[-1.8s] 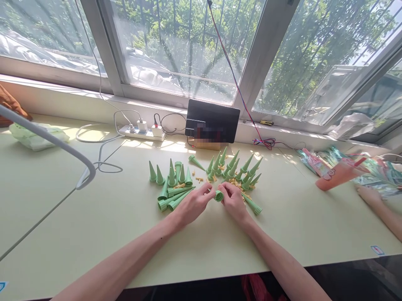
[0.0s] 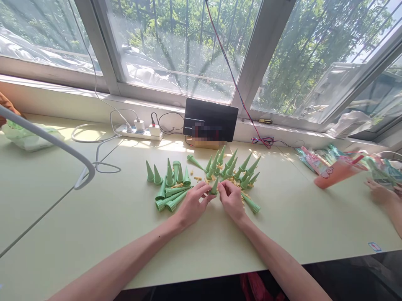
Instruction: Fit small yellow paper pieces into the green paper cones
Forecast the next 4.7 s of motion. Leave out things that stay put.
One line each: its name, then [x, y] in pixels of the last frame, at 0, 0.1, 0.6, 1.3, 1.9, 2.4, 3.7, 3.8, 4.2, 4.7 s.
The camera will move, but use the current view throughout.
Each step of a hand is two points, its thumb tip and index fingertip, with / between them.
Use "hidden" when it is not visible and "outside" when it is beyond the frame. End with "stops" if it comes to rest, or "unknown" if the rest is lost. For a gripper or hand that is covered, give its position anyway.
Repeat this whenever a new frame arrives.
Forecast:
green paper cone: [215, 187] [215, 188] [210, 186] [210, 185] [209, 183] [208, 183] [200, 191] stops
small yellow paper piece: hidden hidden [214, 187] [213, 190] [211, 193] [210, 194] [208, 198] [208, 198] hidden hidden
left hand: [214, 194]/[215, 195] [214, 195]/[215, 194] [214, 187]/[216, 189] [214, 187]/[216, 194] [213, 187]/[210, 197] [213, 187]/[211, 197] [203, 189]/[203, 188] [202, 188]/[202, 188] [205, 187]/[203, 191] [206, 187]/[205, 193]
right hand: [219, 184]/[220, 193] [219, 184]/[220, 193] [215, 186]/[216, 189] [214, 192]/[213, 194] [212, 194]/[210, 201] [212, 193]/[211, 200] [215, 187]/[212, 191] stops

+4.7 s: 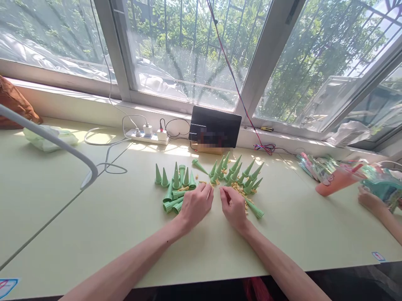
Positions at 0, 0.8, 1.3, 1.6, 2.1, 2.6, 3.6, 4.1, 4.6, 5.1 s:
green paper cone: [207, 194] [199, 197] [199, 197] [199, 197] [199, 197] [199, 197] [199, 197] [199, 197] [209, 193] [211, 189]
left hand: [212, 191]/[210, 196] [221, 225]/[231, 227] [222, 229]/[225, 232] [222, 227]/[224, 231] [222, 227]/[224, 232] [222, 229]/[223, 233] [223, 228]/[222, 233] [214, 198]/[218, 198] [206, 194]/[208, 195] [213, 196]/[209, 201]
right hand: [223, 191]/[219, 193] [198, 177]/[197, 179] stops

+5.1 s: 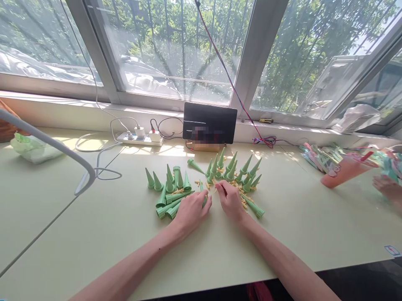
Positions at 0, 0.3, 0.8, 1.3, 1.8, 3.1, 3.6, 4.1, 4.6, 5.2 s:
left hand: [209, 197]/[206, 202] [211, 198]/[209, 193] [208, 195]/[207, 185] [208, 195]/[208, 185] [209, 196]/[210, 186] stops
right hand: [218, 184]/[216, 192] [218, 184]/[216, 190] [219, 184]/[217, 190] [219, 184]/[217, 190] [214, 188]/[211, 191] [213, 187]/[215, 197] [212, 189]/[210, 193] [212, 188]/[217, 202] [211, 191]/[212, 197] [210, 192]/[210, 194]

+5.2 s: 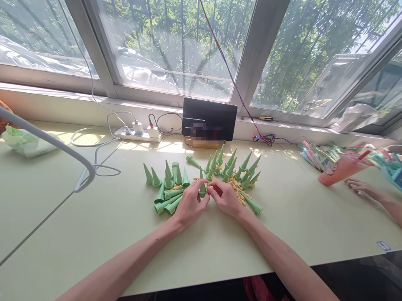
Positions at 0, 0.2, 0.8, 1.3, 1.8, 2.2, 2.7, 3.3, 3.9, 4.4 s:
right hand: [209, 188]/[208, 191] [210, 187]/[212, 196] [209, 188]/[208, 193] [208, 188]/[208, 192] [210, 186]/[213, 198] [209, 188]/[211, 196] [209, 187]/[212, 197] [210, 188]/[218, 198] stops

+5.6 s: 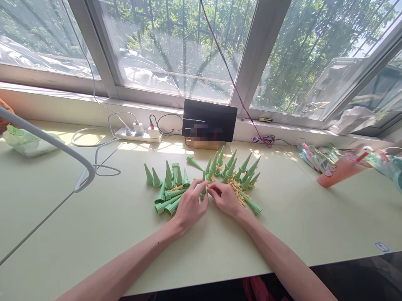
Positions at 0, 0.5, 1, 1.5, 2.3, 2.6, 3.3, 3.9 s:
green paper cone: [203, 187] [202, 188] [204, 187] [207, 184] [210, 184] [215, 182] [217, 180] [218, 179]
left hand: [206, 194]/[211, 183] [205, 190]/[208, 187] [194, 181]/[197, 174] [195, 182]/[196, 167] [195, 181]/[190, 166] stops
right hand: [209, 190]/[209, 195] [209, 191]/[208, 195] [209, 189]/[208, 192] [212, 186]/[211, 189] [215, 189]/[216, 194] [217, 189]/[221, 195] [219, 186]/[220, 193] [220, 184]/[221, 192]

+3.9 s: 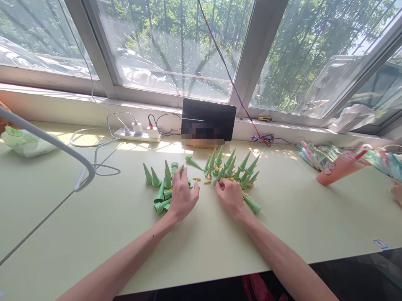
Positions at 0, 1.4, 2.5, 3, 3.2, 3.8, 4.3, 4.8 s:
green paper cone: [182, 171] [201, 193] [200, 185] [199, 183] [200, 183] [201, 185] stops
left hand: [196, 182]/[189, 166] [205, 191]/[211, 182] [204, 190]/[208, 181] [207, 189]/[206, 178] [208, 191]/[206, 177] [208, 191]/[203, 171] [209, 192]/[206, 173] [208, 191]/[209, 179]
right hand: [219, 184]/[220, 191] [215, 184]/[214, 190] [213, 187]/[206, 184] [211, 190]/[205, 188] stops

